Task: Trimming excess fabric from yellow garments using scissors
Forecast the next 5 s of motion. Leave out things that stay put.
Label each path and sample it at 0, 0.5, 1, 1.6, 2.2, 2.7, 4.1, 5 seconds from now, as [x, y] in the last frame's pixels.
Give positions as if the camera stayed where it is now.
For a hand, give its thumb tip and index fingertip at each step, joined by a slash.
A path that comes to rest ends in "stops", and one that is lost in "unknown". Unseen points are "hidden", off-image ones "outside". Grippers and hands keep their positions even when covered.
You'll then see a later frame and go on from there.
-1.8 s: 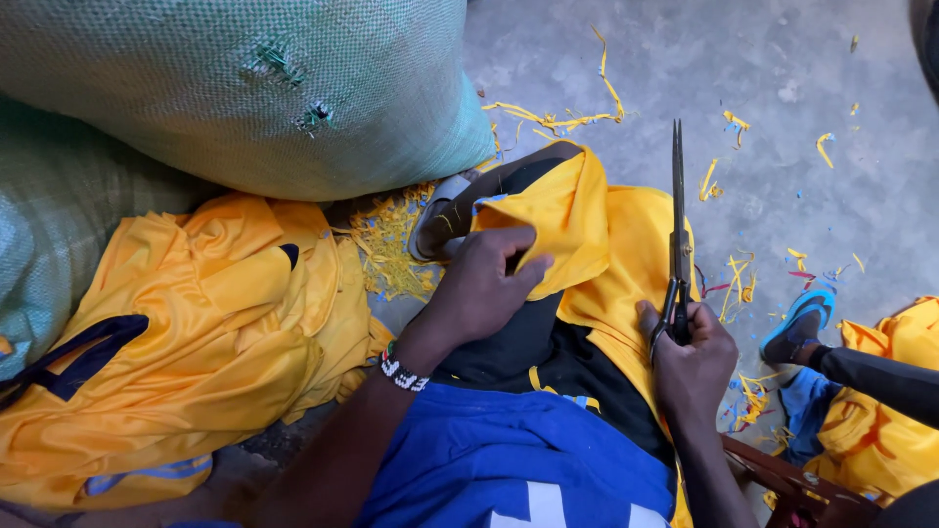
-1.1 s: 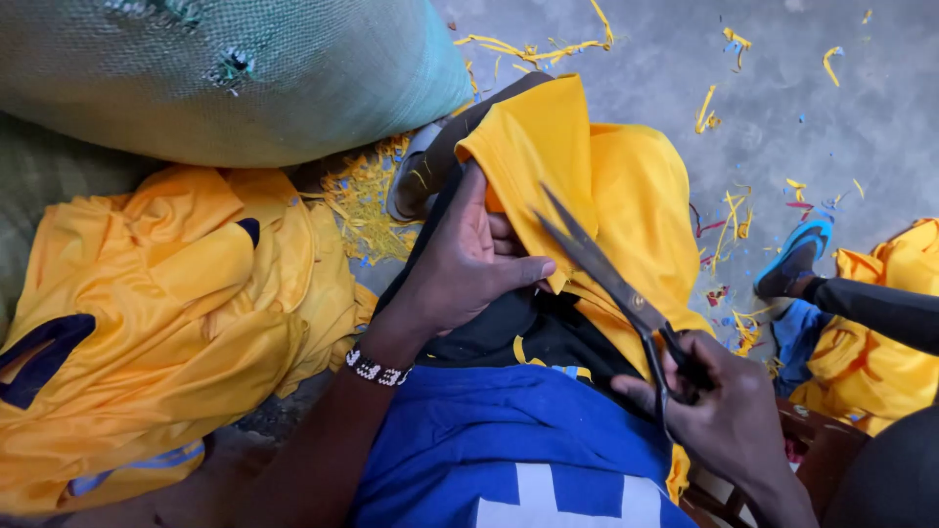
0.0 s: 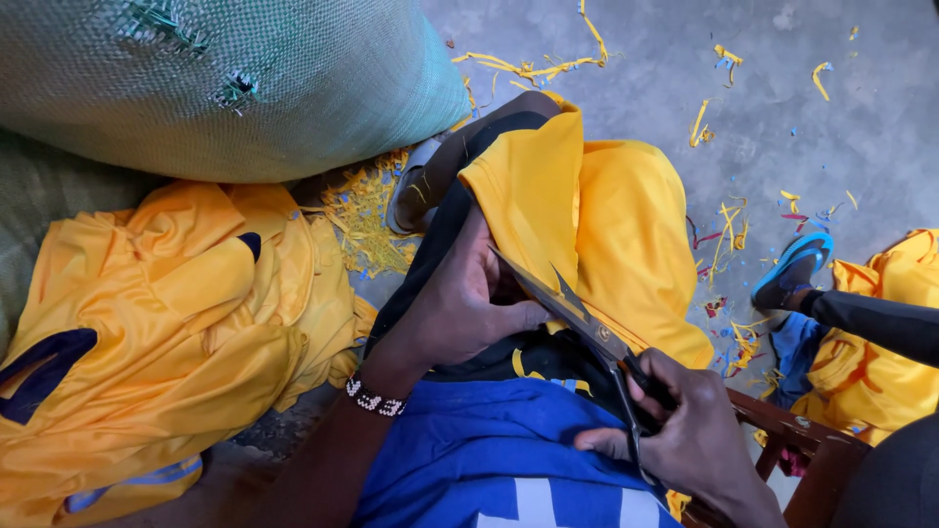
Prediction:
left hand: [561, 311]/[536, 196] [560, 308]/[533, 199] [553, 293]/[541, 211] [567, 308]/[549, 225] [547, 291]/[536, 202] [532, 267]/[538, 228] [548, 292]/[531, 214] [534, 271]/[532, 220]
right hand: [576, 443]/[661, 407] [569, 425]/[653, 403] [577, 412]/[651, 404] [570, 432]/[657, 408] [567, 433]/[650, 408] [579, 411]/[654, 405] [567, 431]/[651, 407] [567, 429]/[649, 405]

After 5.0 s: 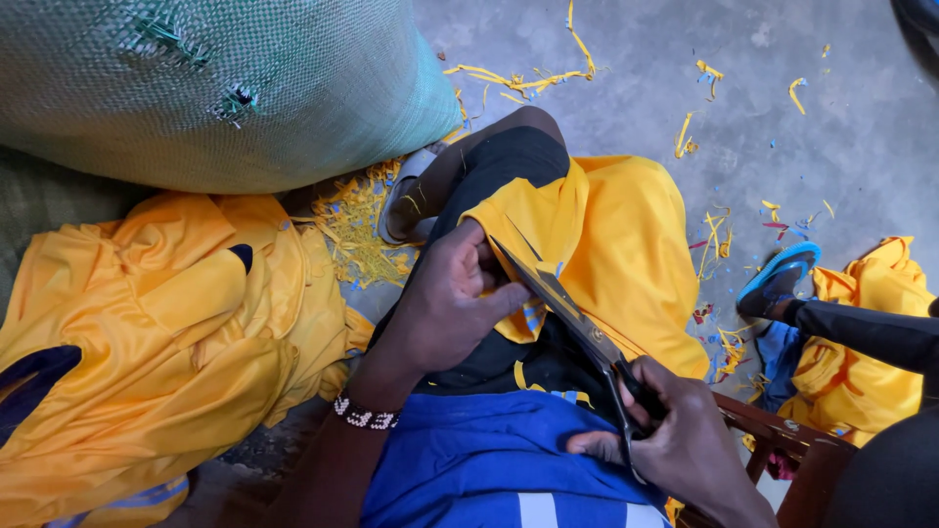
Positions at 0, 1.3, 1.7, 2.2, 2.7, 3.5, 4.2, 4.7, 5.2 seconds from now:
large black-handled scissors: [591, 334] [623, 263] [636, 264] [653, 247] [720, 267] [683, 370] [662, 198] [661, 198] [698, 268]
yellow jersey with light blue trim: [609, 252] [592, 238] [589, 234] [592, 231] [616, 220] [546, 287] [553, 295] [564, 297] [571, 305]
left hand: [534, 287]/[532, 236] [515, 224]/[508, 165] [359, 167]/[362, 160] [500, 217]/[414, 123] [405, 137]/[407, 143] [301, 277]/[297, 276] [580, 204]/[594, 179] [573, 178]/[580, 143] [626, 200]/[612, 157]
right hand: [567, 443]/[648, 417] [602, 342]/[655, 365] [610, 337]/[658, 364] [617, 319]/[658, 345] [659, 325]/[709, 355] [663, 456]/[703, 446] [631, 264]/[649, 284] [633, 262]/[650, 283] [656, 330]/[698, 349]

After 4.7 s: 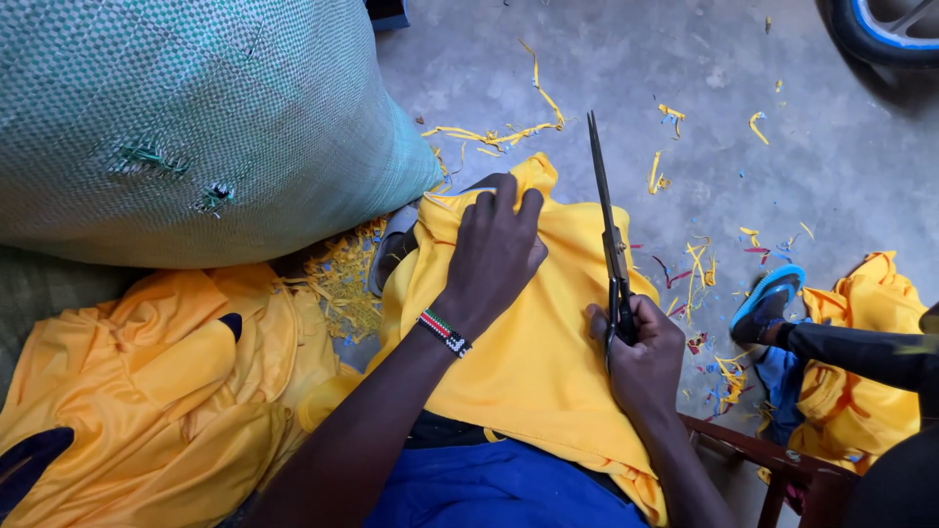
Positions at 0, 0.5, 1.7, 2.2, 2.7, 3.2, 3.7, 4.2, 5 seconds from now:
large black-handled scissors: [612, 246] [651, 310] [652, 337] [687, 286] [596, 174] [707, 276] [690, 283] [689, 278] [554, 202]
yellow jersey with light blue trim: [536, 345] [540, 352] [550, 365] [553, 383] [500, 314] [540, 343] [533, 355] stops
left hand: [527, 236]/[528, 206] [570, 255]/[556, 217] [595, 270]/[583, 229] [588, 328]/[600, 293] [571, 366]/[585, 331] [443, 300]/[457, 276] [459, 322]/[445, 330] [458, 304]/[449, 298] [480, 299]/[479, 280]
right hand: [593, 307]/[611, 326] [619, 372]/[660, 388] [629, 405]/[689, 415] [641, 352]/[668, 365] [590, 267]/[610, 259] [642, 342]/[663, 342] [644, 352]/[657, 355] [642, 350]/[657, 354] [546, 257]/[585, 268]

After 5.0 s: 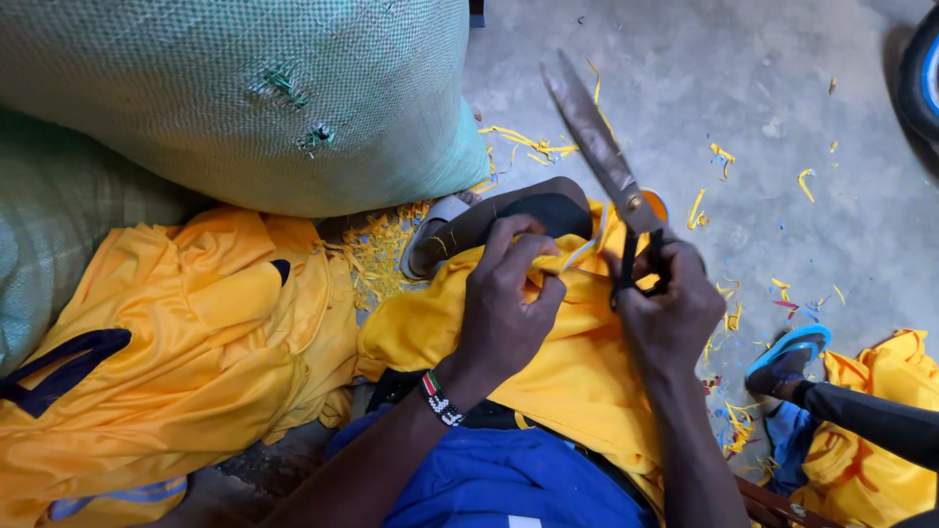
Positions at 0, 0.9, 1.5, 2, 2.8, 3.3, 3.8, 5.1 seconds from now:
large black-handled scissors: [628, 198] [700, 161] [829, 207] [695, 200] [709, 359] [726, 310] [668, 189] [677, 290]
yellow jersey with light blue trim: [572, 345] [588, 322] [594, 343] [579, 342] [601, 359] [596, 347] [576, 331] [579, 339]
left hand: [547, 273]/[552, 254] [527, 254]/[522, 217] [573, 283]/[581, 265] [550, 295]/[562, 268] [553, 286]/[556, 287] [504, 249]/[504, 250] [434, 223]/[416, 234] [531, 287]/[514, 277]
right hand: [608, 250]/[646, 265] [689, 248]/[693, 233] [758, 291]/[770, 295] [659, 270]/[693, 283] [753, 452]/[833, 433] [728, 383]/[807, 384] [677, 260]/[690, 266] [659, 369]/[674, 359]

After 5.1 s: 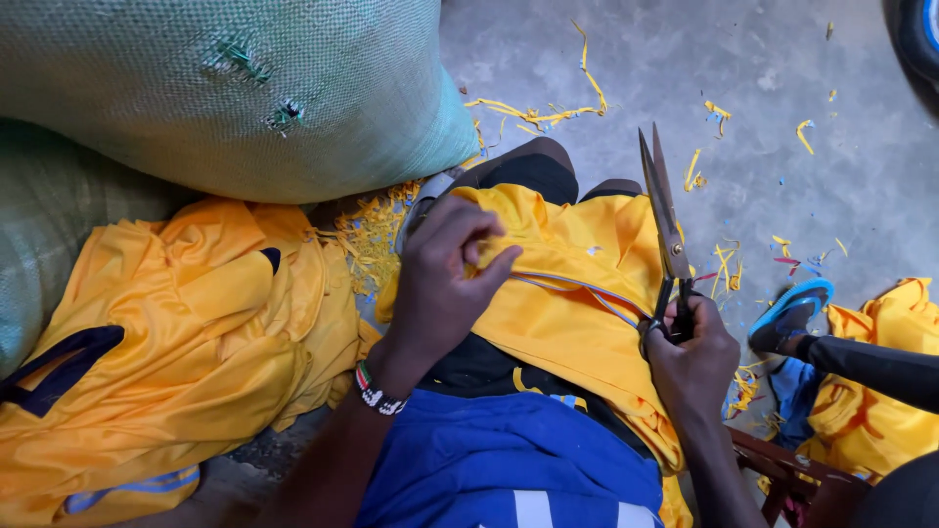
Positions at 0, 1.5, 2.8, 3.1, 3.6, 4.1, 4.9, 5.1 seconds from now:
large black-handled scissors: [672, 246] [668, 250] [627, 294] [611, 295] [641, 284] [658, 293] [632, 294] [626, 291]
yellow jersey with light blue trim: [572, 301] [572, 299] [570, 308] [568, 305] [567, 304] [557, 308] stops
left hand: [518, 249]/[499, 240] [476, 230]/[479, 198] [480, 228]/[485, 243] [478, 236]/[486, 251] [506, 248]/[511, 247] [487, 246]/[492, 257] [480, 257]/[490, 253] [460, 254]/[480, 253]
right hand: [657, 327]/[672, 316] [663, 333]/[679, 322] [676, 352]/[705, 361] [633, 354]/[692, 360] [659, 350]/[713, 359] [681, 367]/[753, 364] [722, 371]/[716, 346] [697, 350]/[712, 351]

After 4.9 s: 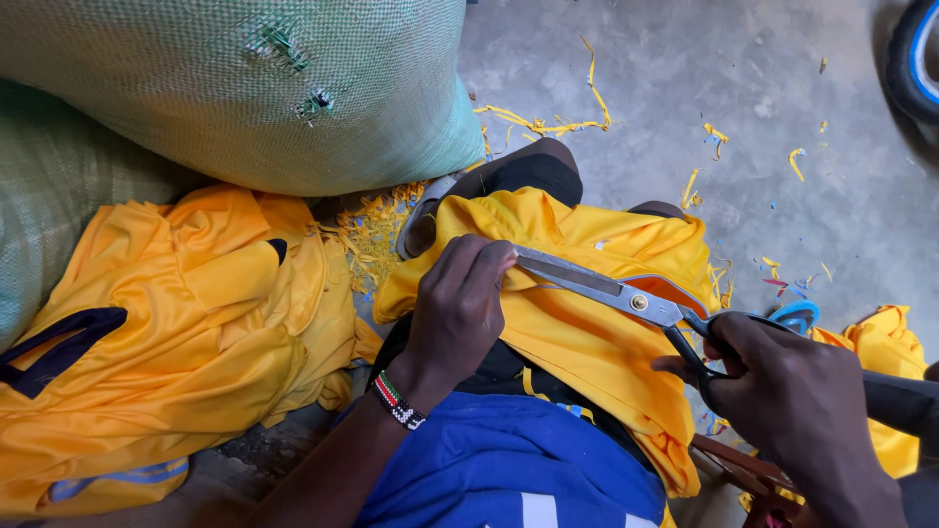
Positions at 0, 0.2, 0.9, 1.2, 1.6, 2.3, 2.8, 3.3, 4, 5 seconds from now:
large black-handled scissors: [638, 302] [633, 299] [677, 284] [686, 282] [725, 320] [706, 301] [746, 320] [780, 321] [789, 345] [797, 368]
yellow jersey with light blue trim: [572, 315] [572, 309] [594, 296] [594, 296] [594, 296] [644, 348] [662, 359] [696, 333] [654, 334] [676, 308]
left hand: [503, 256]/[512, 253] [483, 252]/[502, 252] [319, 155]/[326, 154] [333, 188]/[341, 178] [343, 192]/[344, 189] [602, 321]/[648, 288] [635, 329]/[697, 297] [635, 345]/[650, 329] [727, 281]/[764, 246] [508, 138]/[523, 119]
right hand: [724, 381]/[719, 356] [700, 360]/[715, 361] [656, 339]/[689, 364] [661, 339]/[695, 370] [688, 365]/[734, 416] [665, 352]/[685, 377] [684, 359]/[696, 382] [698, 349]/[711, 381] [707, 361]/[718, 379] [712, 387]/[730, 410]

